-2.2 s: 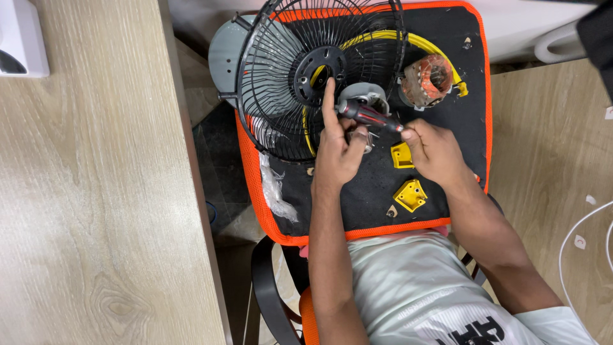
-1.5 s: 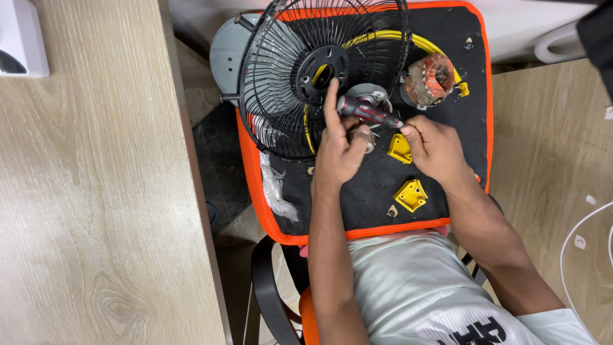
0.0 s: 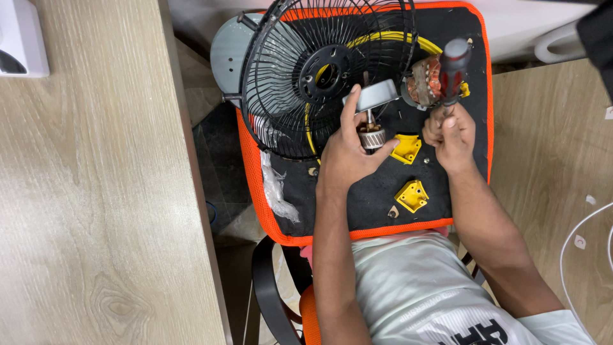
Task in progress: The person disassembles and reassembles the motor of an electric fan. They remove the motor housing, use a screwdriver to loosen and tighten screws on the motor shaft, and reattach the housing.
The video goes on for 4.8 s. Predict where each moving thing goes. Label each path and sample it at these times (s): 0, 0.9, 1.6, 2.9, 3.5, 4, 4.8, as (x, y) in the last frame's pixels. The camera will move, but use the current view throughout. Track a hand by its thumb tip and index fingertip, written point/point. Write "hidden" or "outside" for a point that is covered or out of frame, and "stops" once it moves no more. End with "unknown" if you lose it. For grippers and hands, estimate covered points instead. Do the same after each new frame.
red and black screwdriver: (452, 79) (415, 75) (427, 115) (377, 147) (375, 107) (384, 114) (399, 127)
motor rotor with grey housing: (371, 111) (379, 97) (371, 100) (372, 100) (375, 96) (377, 96) (372, 97)
left hand: (395, 145)/(351, 85) (371, 120)/(354, 98) (375, 114)/(354, 107) (355, 121)/(344, 111) (363, 118)/(344, 109) stops
right hand: (454, 119)/(440, 126) (428, 116)/(415, 117) (431, 138)/(421, 139) (405, 161)/(404, 159) (407, 139)/(406, 149) (415, 145)/(410, 154) (422, 137)/(432, 153)

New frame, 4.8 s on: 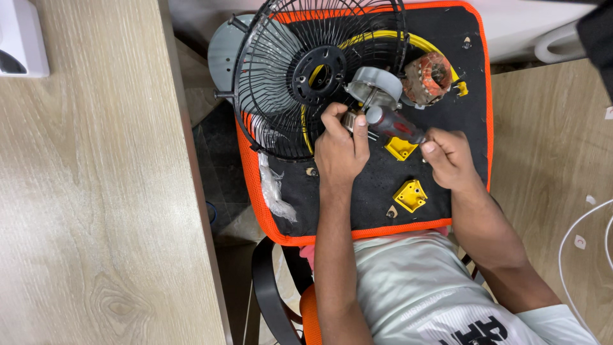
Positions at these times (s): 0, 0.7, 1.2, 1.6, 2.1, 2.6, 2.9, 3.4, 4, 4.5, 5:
red and black screwdriver: (397, 127) (404, 154) (379, 112) (375, 108) (384, 115) (388, 112) (379, 112) (376, 108) (404, 171) (379, 109) (386, 115)
left hand: (361, 117)/(342, 107) (357, 121)/(346, 121) (355, 125)/(346, 124) (366, 123)/(352, 116) (369, 117)/(352, 101) (360, 126)/(343, 114) (354, 125)/(339, 113) (370, 122)/(351, 109) stops
right hand: (420, 138)/(430, 154) (415, 145)/(426, 155) (408, 135)/(426, 149) (412, 131)/(419, 150) (420, 129)/(423, 148) (424, 130)/(428, 146) (413, 136)/(420, 145) (411, 135)/(416, 145) (419, 150)/(418, 154) (420, 130)/(424, 142) (430, 131)/(429, 146)

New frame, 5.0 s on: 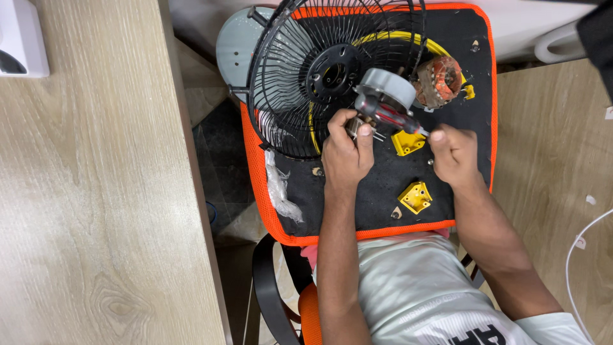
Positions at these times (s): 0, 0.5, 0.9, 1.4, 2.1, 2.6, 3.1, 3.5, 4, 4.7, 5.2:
red and black screwdriver: (391, 116) (439, 174) (398, 193) (379, 121) (397, 241) (380, 105) (409, 158) (382, 104) (380, 110) (370, 130) (375, 129)
left hand: (366, 125)/(351, 112) (368, 127)/(354, 114) (358, 125)/(346, 112) (357, 126)/(349, 116) (360, 125)/(353, 121) (367, 118)/(357, 104) (377, 124)/(355, 106) (381, 124)/(358, 112) (385, 121)/(362, 111) (384, 128)/(368, 123) (385, 130)/(368, 118)
right hand: (435, 133)/(434, 148) (431, 163)/(434, 161) (421, 164)/(427, 161) (414, 143)/(421, 150) (417, 200)/(424, 186) (408, 129)/(410, 126) (430, 162)/(427, 155) (405, 126)/(415, 128) (408, 133)/(414, 140) (398, 144)/(406, 149) (402, 143)/(410, 149)

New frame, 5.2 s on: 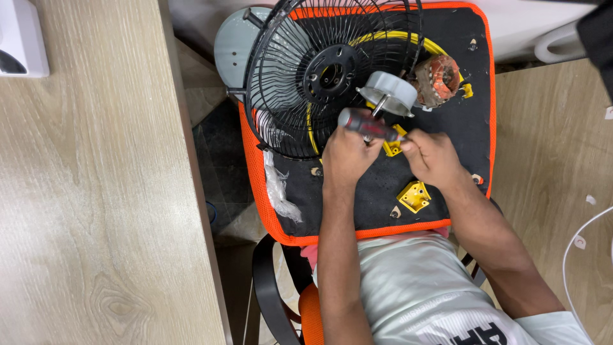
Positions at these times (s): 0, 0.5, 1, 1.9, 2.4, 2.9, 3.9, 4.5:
red and black screwdriver: (374, 127) (374, 133) (377, 124) (374, 115) (371, 151) (376, 112) (366, 140) (366, 141)
motor rotor with grey housing: (383, 101) (379, 97) (375, 96) (369, 100) (363, 102) (369, 99) stops
left hand: (383, 128)/(366, 116) (385, 120)/(366, 116) (372, 117)/(356, 107) (371, 119)/(350, 112) (369, 119)/(349, 115) (372, 123)/(353, 119) (374, 121)/(357, 115) (376, 120)/(357, 114)
right hand: (401, 141)/(409, 147) (402, 146)/(410, 152) (407, 140)/(411, 145) (407, 128)/(413, 127) (403, 150)/(409, 144) (408, 127)/(413, 125) (402, 150)/(406, 147) (403, 148)/(408, 143)

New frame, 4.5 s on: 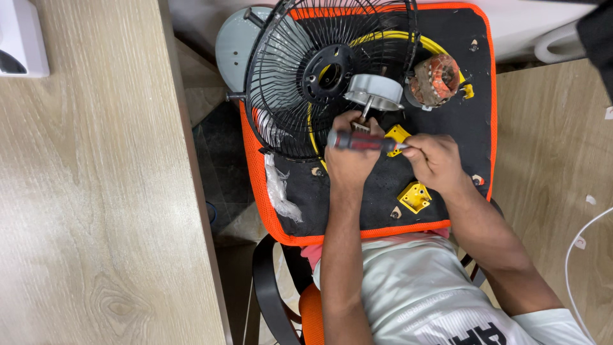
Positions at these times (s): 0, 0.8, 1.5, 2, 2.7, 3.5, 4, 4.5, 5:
red and black screwdriver: (366, 142) (370, 120) (383, 169) (375, 150) (375, 155) (380, 149) (377, 134) (376, 111) (375, 109)
right hand: (403, 149)/(408, 144) (407, 140)/(412, 136) (408, 152)/(413, 148) (406, 146)/(410, 146) (403, 147)/(411, 143) (415, 142)/(417, 140) (415, 136)/(419, 134) (417, 125)/(422, 126) (416, 119)/(419, 121)

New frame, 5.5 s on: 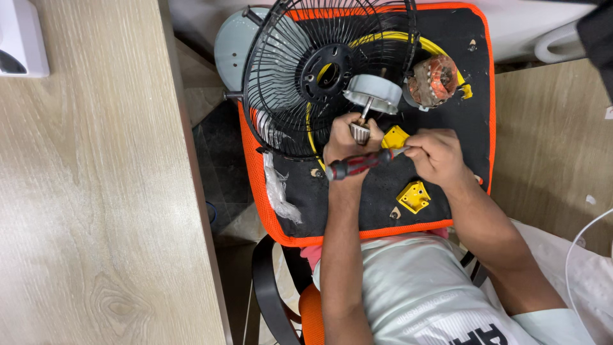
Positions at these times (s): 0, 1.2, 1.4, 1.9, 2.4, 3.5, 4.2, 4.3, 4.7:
red and black screwdriver: (366, 162) (365, 146) (371, 108) (369, 108) (373, 109) (366, 128) (363, 163) (368, 146) (371, 170)
right hand: (402, 149)/(408, 145) (407, 136)/(412, 137) (409, 122)/(414, 121) (399, 126)/(401, 124) (399, 125)/(405, 126) (398, 140)/(402, 142) (397, 160)/(401, 155) (402, 140)/(406, 139) (404, 161)/(406, 156)

